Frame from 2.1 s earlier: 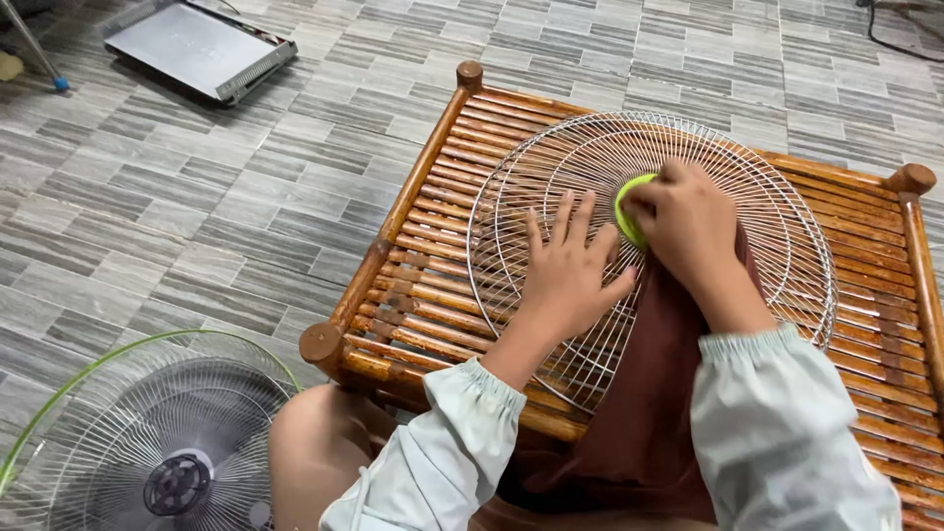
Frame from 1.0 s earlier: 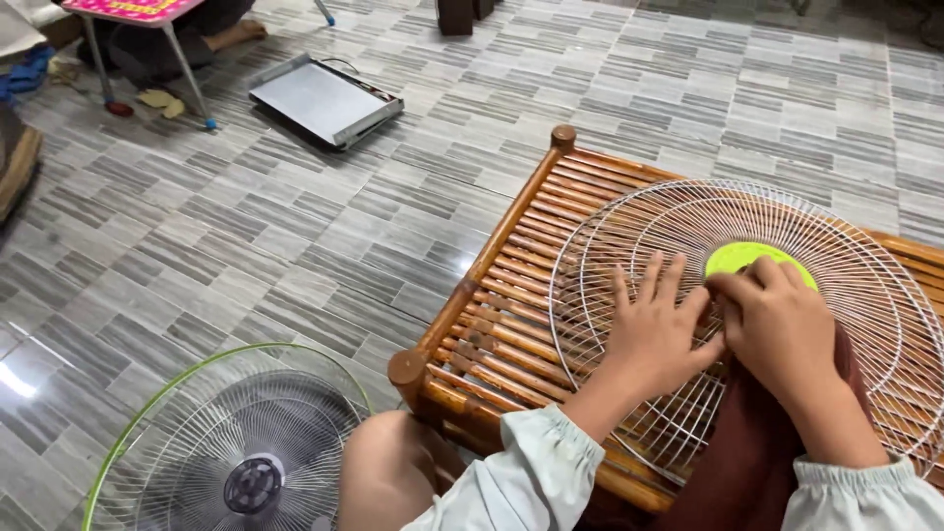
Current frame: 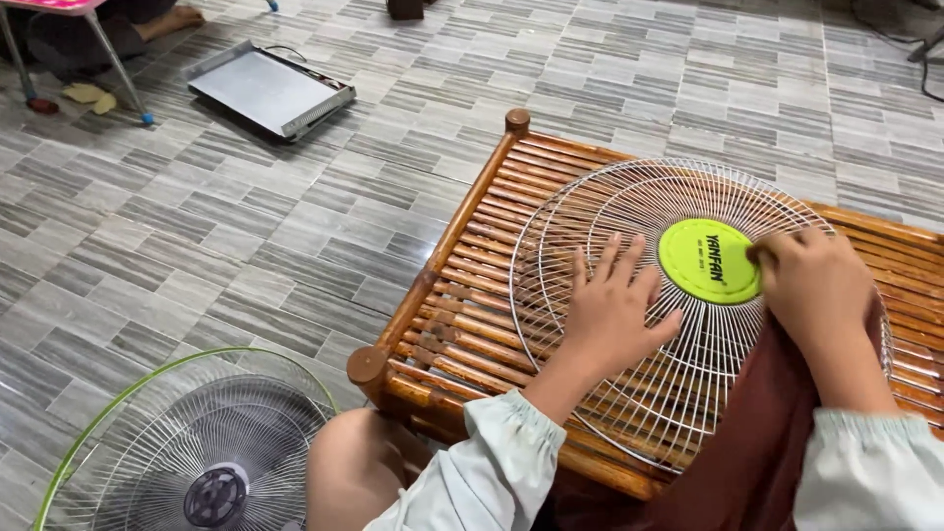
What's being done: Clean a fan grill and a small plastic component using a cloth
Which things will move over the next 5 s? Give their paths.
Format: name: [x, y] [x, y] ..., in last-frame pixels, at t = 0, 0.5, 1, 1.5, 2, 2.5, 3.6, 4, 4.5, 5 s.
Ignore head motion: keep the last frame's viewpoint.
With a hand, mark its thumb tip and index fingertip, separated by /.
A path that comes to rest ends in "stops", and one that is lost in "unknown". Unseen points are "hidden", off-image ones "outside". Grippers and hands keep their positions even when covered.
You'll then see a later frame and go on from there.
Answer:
white wire fan grill with green center cap: [705, 286] [702, 292] [709, 294] [705, 293] [714, 296] [712, 294] [717, 296] [730, 297] stops
dark brown cloth: [760, 420] [756, 462] [732, 444] [764, 473] [735, 470] [712, 448] [768, 461] [746, 468] [737, 447] [760, 460]
left hand: [679, 312]/[648, 303] [674, 325]/[639, 298] [682, 322]/[645, 296] [682, 322]/[646, 309] [674, 337]/[649, 296] [681, 334]/[652, 298] [668, 316]/[653, 264] [693, 293]/[649, 282] [705, 298]/[656, 281] [697, 289]/[653, 273]
right hand: [763, 250]/[766, 245] [682, 298]/[671, 284] [701, 227]/[697, 217] [754, 286]/[741, 272] [663, 296]/[656, 281] [657, 246]/[656, 230] [759, 270]/[750, 254] [656, 281]/[647, 252] [718, 244]/[713, 226] [741, 289]/[728, 268]

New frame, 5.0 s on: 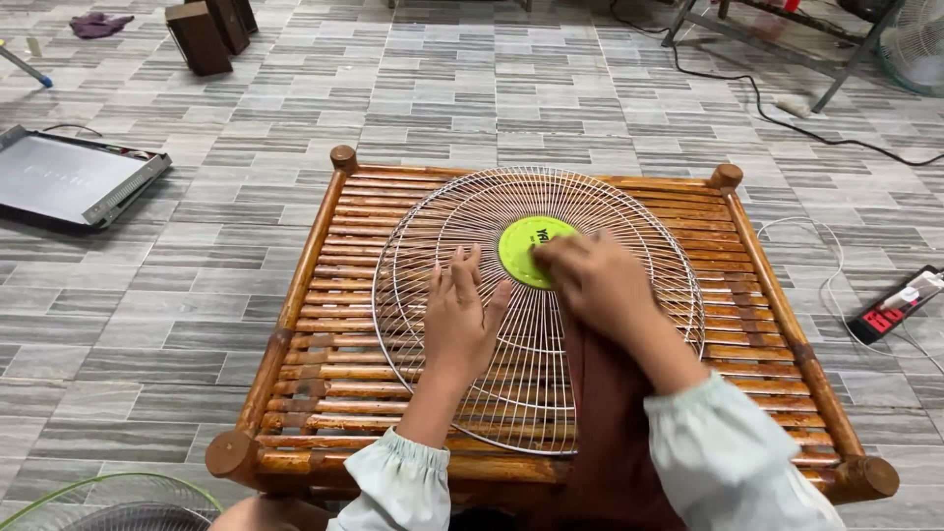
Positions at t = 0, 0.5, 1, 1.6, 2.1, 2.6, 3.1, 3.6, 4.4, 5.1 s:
dark brown cloth: [608, 406] [630, 436] [630, 353] [618, 428] [667, 418] [602, 419] [647, 448] [566, 388] [559, 412] [553, 453]
left hand: [513, 282]/[483, 276] [495, 271]/[481, 268] [494, 274]/[481, 277] [484, 285]/[472, 246] [506, 290]/[503, 270] [499, 304]/[509, 282] [477, 292]/[486, 270] [478, 279]/[475, 276] [477, 278]/[481, 292] [483, 280]/[485, 286]
right hand: [557, 269]/[544, 254] [532, 345]/[511, 330] [511, 288]/[504, 275] [542, 305]/[530, 279] [562, 379]/[561, 342] [536, 294]/[529, 270] [530, 449]/[511, 426] [511, 266]/[509, 251] [510, 275]/[513, 274] [527, 348]/[515, 324]

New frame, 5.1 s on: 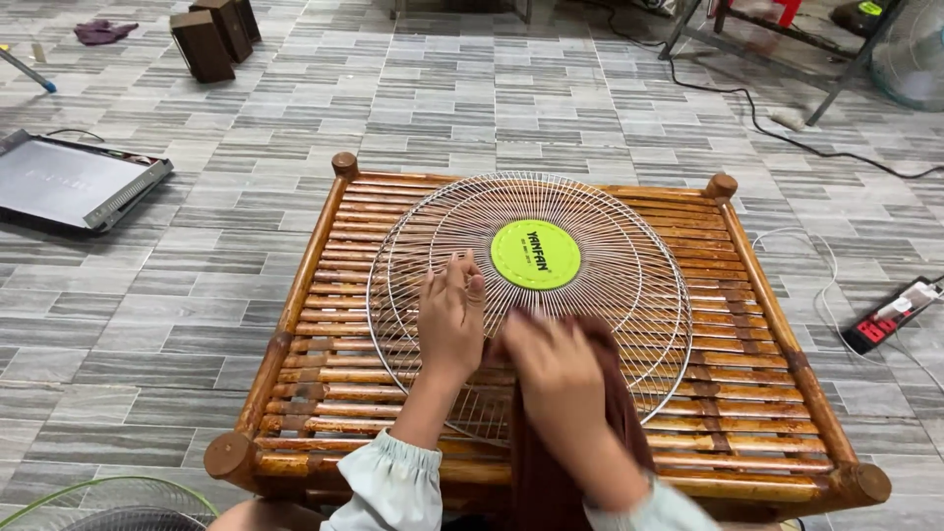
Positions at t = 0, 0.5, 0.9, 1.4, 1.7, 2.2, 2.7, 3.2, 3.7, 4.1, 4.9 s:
white wire fan grill with green center cap: [533, 280] [523, 276] [513, 270] [513, 274] [514, 271] [524, 270] [521, 274] [530, 274] [536, 281] stops
dark brown cloth: [546, 450] [605, 405] [529, 409] [556, 398] [555, 365] [562, 384] [564, 385] [566, 407] [567, 385] [596, 419] [585, 390]
left hand: [477, 278]/[481, 286] [478, 275]/[469, 261] [481, 275]/[459, 255] [482, 281]/[478, 276] [500, 295]/[484, 261] [504, 292]/[491, 264] [498, 304]/[495, 276] [505, 302]/[501, 276] [505, 311]/[504, 282] [513, 304]/[505, 279] [512, 304]/[506, 276]
right hand: [521, 346]/[509, 322] [503, 367]/[501, 333] [527, 310]/[515, 288] [554, 401]/[555, 373] [566, 302]/[560, 278] [561, 389]/[566, 331] [522, 284]/[529, 252] [573, 383]/[584, 340] [550, 278]/[517, 263] [621, 378]/[588, 365] [538, 306]/[541, 263]

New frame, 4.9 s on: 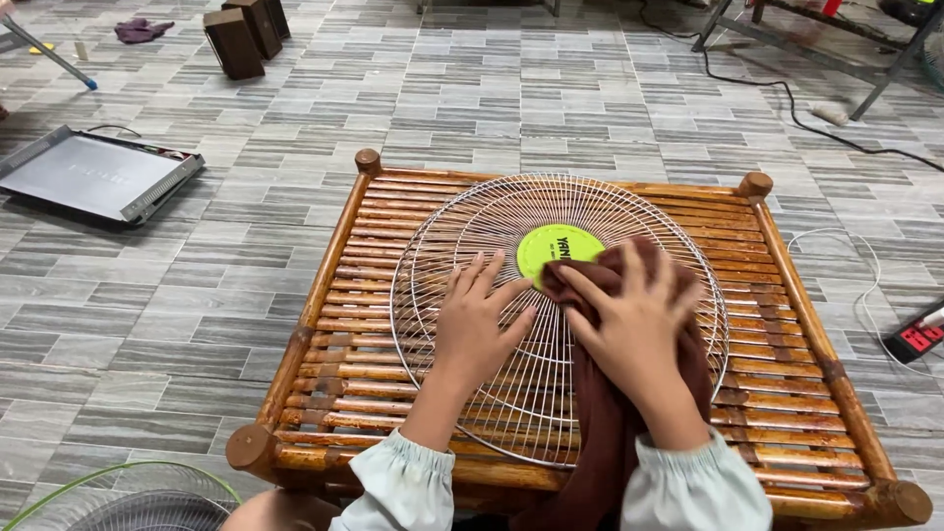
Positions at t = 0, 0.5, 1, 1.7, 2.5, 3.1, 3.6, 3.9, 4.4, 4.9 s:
dark brown cloth: [606, 398] [633, 414] [612, 402] [612, 398] [616, 404] [645, 456] [643, 412] [669, 496] [645, 456] [651, 444]
right hand: [561, 310]/[565, 267] [617, 387]/[604, 341] [579, 321]/[554, 290] [572, 296]/[559, 269] [571, 303]/[553, 273] [624, 438]/[597, 405] [570, 401]/[568, 360] [578, 497]/[580, 468] [529, 429]/[533, 416] [596, 374]/[599, 354]

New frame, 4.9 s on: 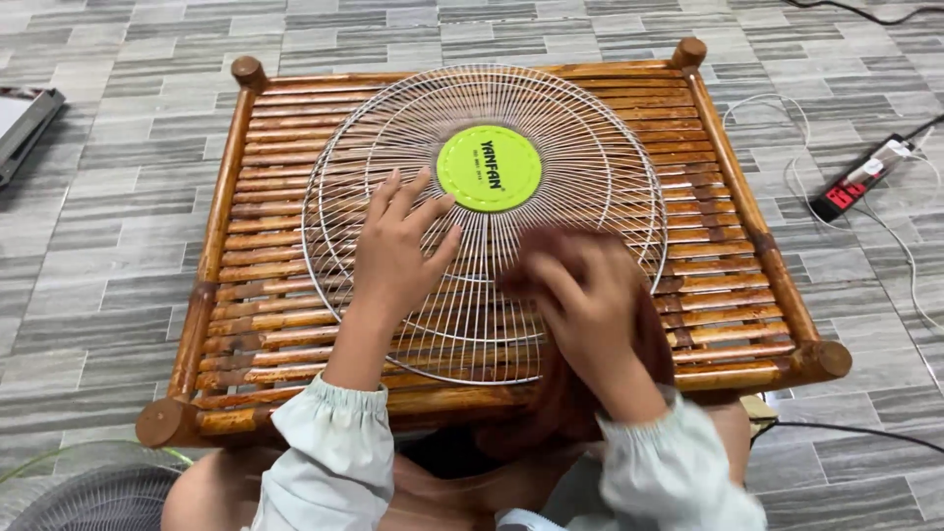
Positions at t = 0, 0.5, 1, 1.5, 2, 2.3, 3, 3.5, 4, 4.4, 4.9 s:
white wire fan grill with green center cap: [487, 195] [487, 195] [492, 192] [486, 203] [483, 200] [476, 196] [471, 204] [481, 204] [487, 208] [492, 215] [495, 221]
dark brown cloth: [590, 347] [615, 367] [552, 305] [584, 335] [574, 340] [544, 310] [572, 340] [553, 362] [567, 354] [570, 362] [587, 365]
left hand: [458, 230]/[454, 202] [452, 226]/[450, 202] [457, 227]/[456, 200] [439, 215]/[443, 199] [491, 243]/[492, 200] [470, 225]/[454, 174] [448, 238]/[451, 208] [453, 237]/[457, 210] [453, 241]/[459, 212] [459, 245]/[465, 222] [458, 248]/[464, 223]
right hand: [532, 284]/[531, 263] [552, 365]/[549, 355] [503, 190]/[500, 166] [547, 312]/[552, 278] [538, 271]/[522, 231] [509, 196]/[495, 163] [544, 305]/[530, 278] [530, 287]/[513, 255] [517, 260]/[510, 230] [535, 287]/[521, 260] [537, 274]/[523, 253]

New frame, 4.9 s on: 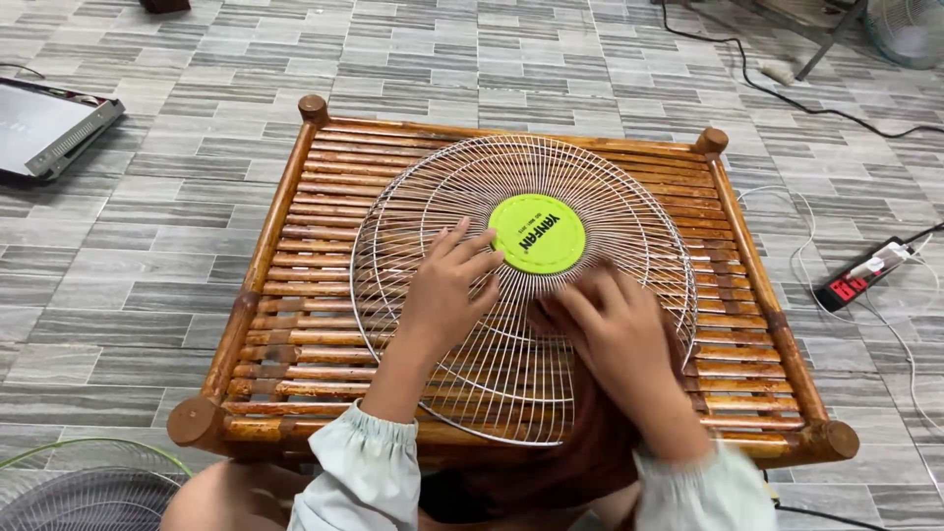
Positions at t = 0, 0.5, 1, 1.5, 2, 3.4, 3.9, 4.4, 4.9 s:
dark brown cloth: [605, 406] [588, 363] [567, 342] [567, 344] [564, 340] [597, 318] [592, 321] [617, 373] [596, 358]
left hand: [494, 280]/[502, 258] [497, 280]/[487, 257] [495, 280]/[478, 230] [496, 277]/[480, 239] [491, 275]/[471, 270] [492, 266]/[474, 224] [491, 268]/[476, 235] [492, 276]/[476, 250] [495, 276]/[476, 252]
right hand: [563, 313]/[554, 292] [563, 235]/[567, 212] [514, 211]/[521, 194] [515, 220]/[514, 206] [499, 222]/[499, 210] [567, 240]/[577, 227] [571, 189]/[578, 185] [586, 254]/[573, 238] [513, 238]/[499, 225]

